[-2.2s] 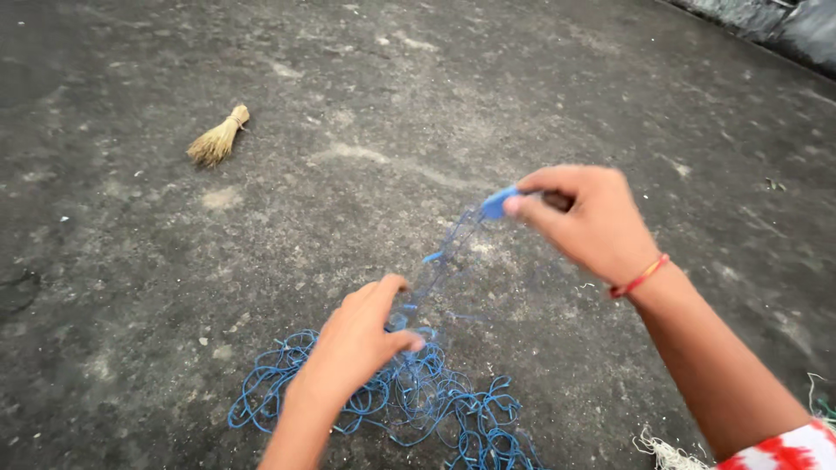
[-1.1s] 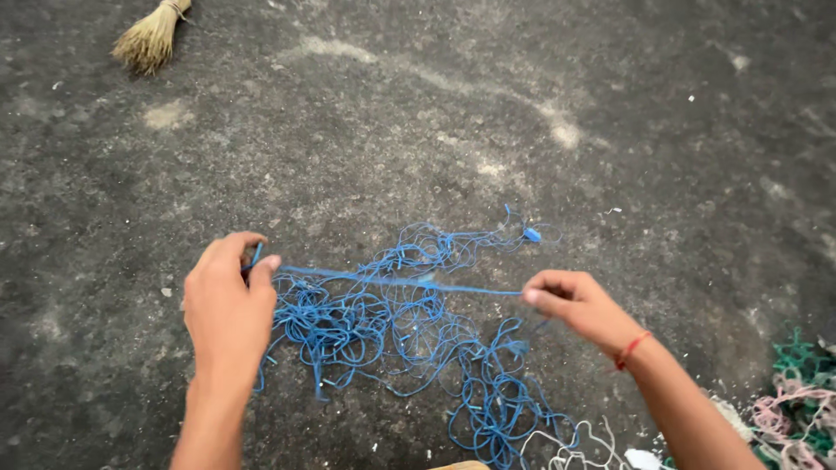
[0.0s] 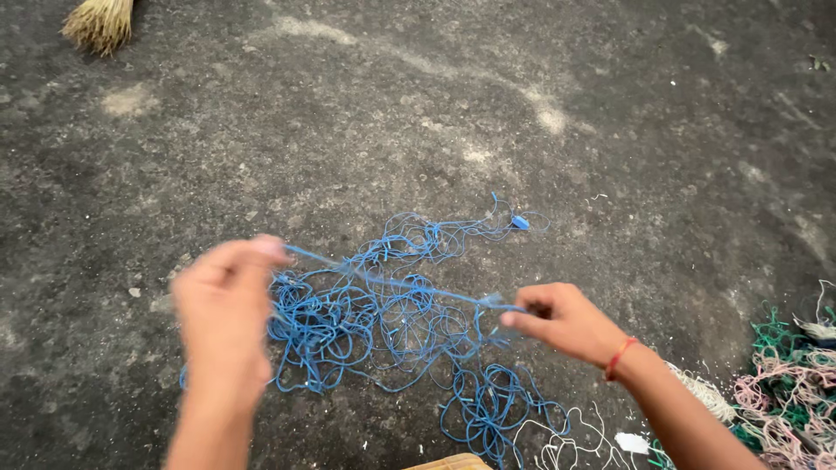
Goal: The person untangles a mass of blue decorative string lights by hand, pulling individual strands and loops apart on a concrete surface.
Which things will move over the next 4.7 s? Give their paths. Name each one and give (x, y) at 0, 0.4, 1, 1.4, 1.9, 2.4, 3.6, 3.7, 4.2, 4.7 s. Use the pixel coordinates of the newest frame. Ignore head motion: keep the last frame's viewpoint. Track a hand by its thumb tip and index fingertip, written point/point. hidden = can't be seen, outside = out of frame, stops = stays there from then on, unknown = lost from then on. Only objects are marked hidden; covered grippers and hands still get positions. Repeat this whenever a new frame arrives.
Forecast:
tangled blue string lights: (372, 320) (368, 316) (358, 312) (406, 322) (367, 314) (368, 310) (404, 331) (393, 322) (372, 319) (408, 325)
left hand: (272, 248)/(282, 253) (249, 254)/(246, 266) (459, 343)/(456, 324) (407, 286)/(411, 294) (280, 239)/(294, 253) (231, 234)/(246, 250) (404, 308)/(410, 318) (382, 297)/(391, 305) (347, 269)/(358, 277) (409, 299)/(424, 302)
right hand: (506, 322)/(535, 332) (538, 305)/(542, 314) (479, 337)/(474, 331) (481, 331)/(487, 334) (518, 340)/(526, 356) (591, 277)/(574, 295) (558, 277)/(543, 286) (580, 284)/(566, 292) (646, 320)/(636, 328) (526, 337)/(515, 345)

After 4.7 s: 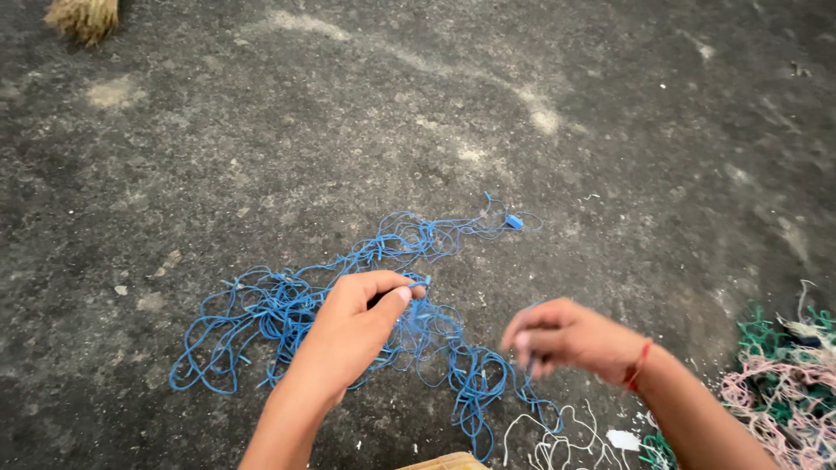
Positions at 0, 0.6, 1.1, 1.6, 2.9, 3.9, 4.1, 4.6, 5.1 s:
tangled blue string lights: (405, 321) (334, 301) (326, 302) (324, 300) (354, 314) (343, 281) (347, 276) (360, 316) (352, 321)
left hand: (407, 294)/(421, 298) (427, 325)/(455, 315) (419, 322)/(450, 317) (411, 323)/(445, 325) (22, 263)/(47, 279) (402, 321)/(424, 315) (404, 325)/(423, 326) (225, 267)/(233, 257) (484, 342)/(480, 296)
right hand: (520, 334)/(509, 342) (419, 317)/(414, 263) (506, 287)/(487, 278) (467, 315)/(464, 314) (556, 297)/(556, 302) (490, 334)/(468, 251) (438, 355)/(435, 336) (535, 277)/(528, 288) (484, 324)/(492, 326)

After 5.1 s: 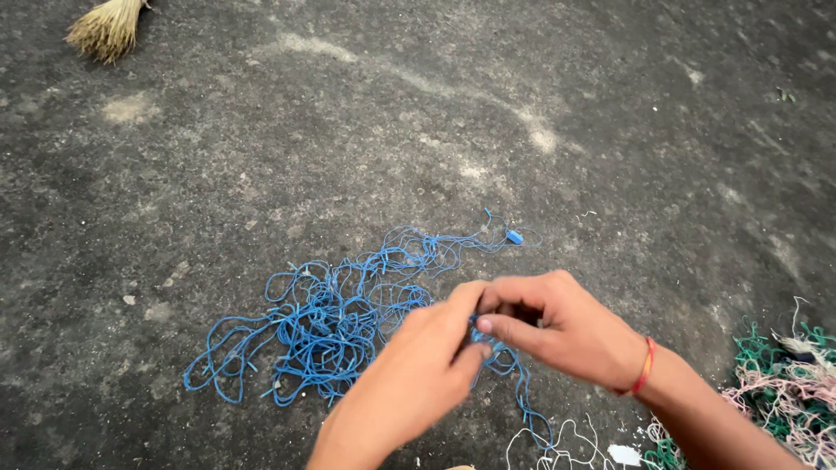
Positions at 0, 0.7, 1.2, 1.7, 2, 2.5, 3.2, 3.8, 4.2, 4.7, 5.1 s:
tangled blue string lights: (359, 324) (366, 322) (368, 317) (358, 308) (354, 304) (380, 314) (374, 329) (405, 333) (363, 329) (352, 330) (362, 324)
left hand: (485, 343)/(481, 300) (226, 234)/(224, 234) (323, 349)/(313, 295) (476, 325)/(466, 320) (477, 318)/(465, 315) (377, 254)/(373, 258) (303, 355)/(289, 295) (418, 313)/(400, 309) (262, 327)/(246, 323) (479, 372)/(469, 336) (304, 269)/(294, 273)
right hand: (485, 327)/(492, 330) (529, 292)/(535, 294) (521, 299)/(510, 312) (499, 320)/(482, 319) (502, 319)/(489, 322) (529, 321)/(530, 328) (564, 340)/(552, 346) (517, 348)/(529, 359) (538, 337)/(545, 354) (485, 359)/(487, 357) (525, 346)/(547, 361)

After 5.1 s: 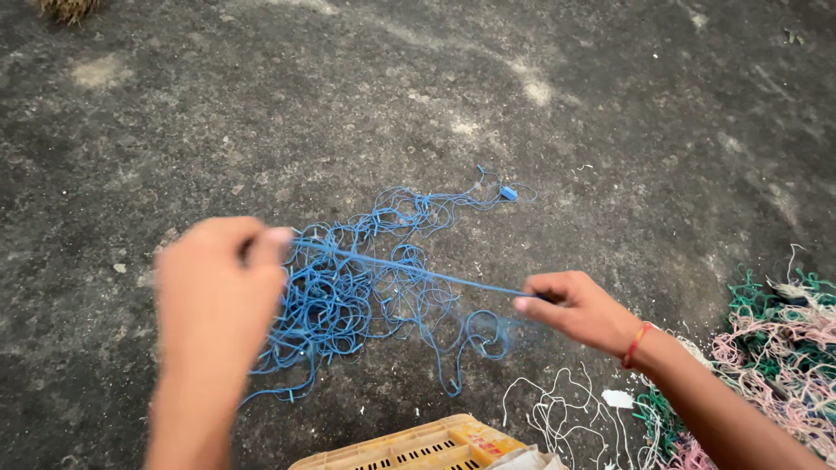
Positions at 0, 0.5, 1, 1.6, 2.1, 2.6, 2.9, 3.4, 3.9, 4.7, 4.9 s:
tangled blue string lights: (350, 290) (328, 284) (356, 289) (325, 278) (351, 289) (349, 289) (333, 293) (336, 294) (312, 287) (333, 299) (328, 298)
left hand: (285, 236)/(276, 241) (417, 333)/(410, 269) (327, 267)/(324, 267) (412, 331)/(410, 257) (284, 251)/(288, 246) (291, 343)/(287, 284) (479, 340)/(476, 265) (201, 245)/(203, 249) (416, 330)/(407, 260) (48, 190)/(72, 204) outside/(37, 215)
right hand: (516, 306)/(539, 320) (485, 325)/(488, 328) (505, 308)/(518, 318) (492, 312)/(501, 319) (522, 299)/(538, 315) (593, 266)/(578, 281) (501, 315)/(491, 310) (571, 283)/(580, 299) (515, 316)/(511, 320) (612, 241)/(601, 234) (629, 192)/(610, 194)

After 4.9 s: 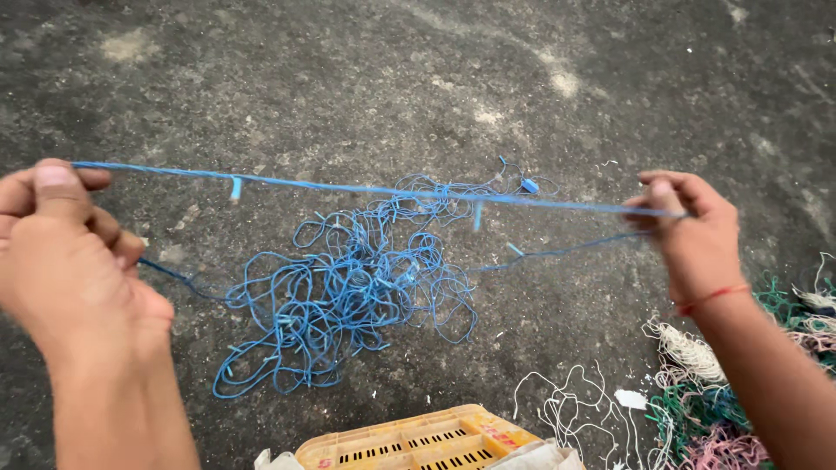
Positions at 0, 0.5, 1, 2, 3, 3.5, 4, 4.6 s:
tangled blue string lights: (355, 281) (368, 278) (389, 283) (385, 282) (364, 262) (395, 280) (427, 280) (439, 278)
left hand: (49, 163)/(84, 184) (78, 157)/(99, 174) (233, 241)/(227, 232) (184, 154)/(210, 176) (495, 285)/(485, 262) (172, 151)/(178, 151) (130, 157)/(158, 195) (324, 249)/(302, 221)
right hand: (665, 189)/(644, 191) (712, 162)/(706, 171) (637, 223)/(636, 223) (537, 251)/(549, 265) (494, 258)/(491, 268) (492, 283)/(508, 293) (665, 88)/(664, 103) (573, 212)/(578, 212)

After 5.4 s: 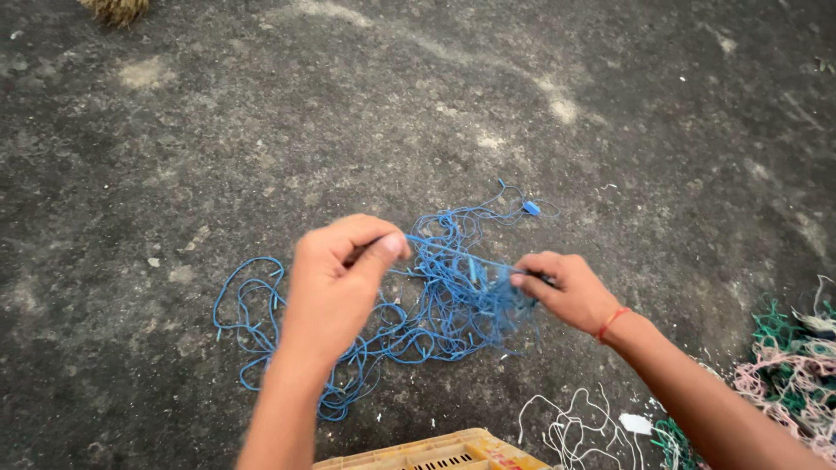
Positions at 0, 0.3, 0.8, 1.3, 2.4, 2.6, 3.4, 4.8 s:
tangled blue string lights: (441, 298) (443, 292) (444, 296) (487, 291) (501, 309) (531, 356) (495, 341) (493, 279)
left hand: (403, 241)/(412, 251) (350, 213)/(360, 219) (251, 190)/(269, 198) (406, 252)/(402, 241) outside outside (157, 328)/(157, 269) (452, 369)/(440, 375)
right hand: (513, 287)/(513, 282) (553, 253)/(546, 244) (616, 269)/(618, 260) (695, 239)/(709, 199) unknown

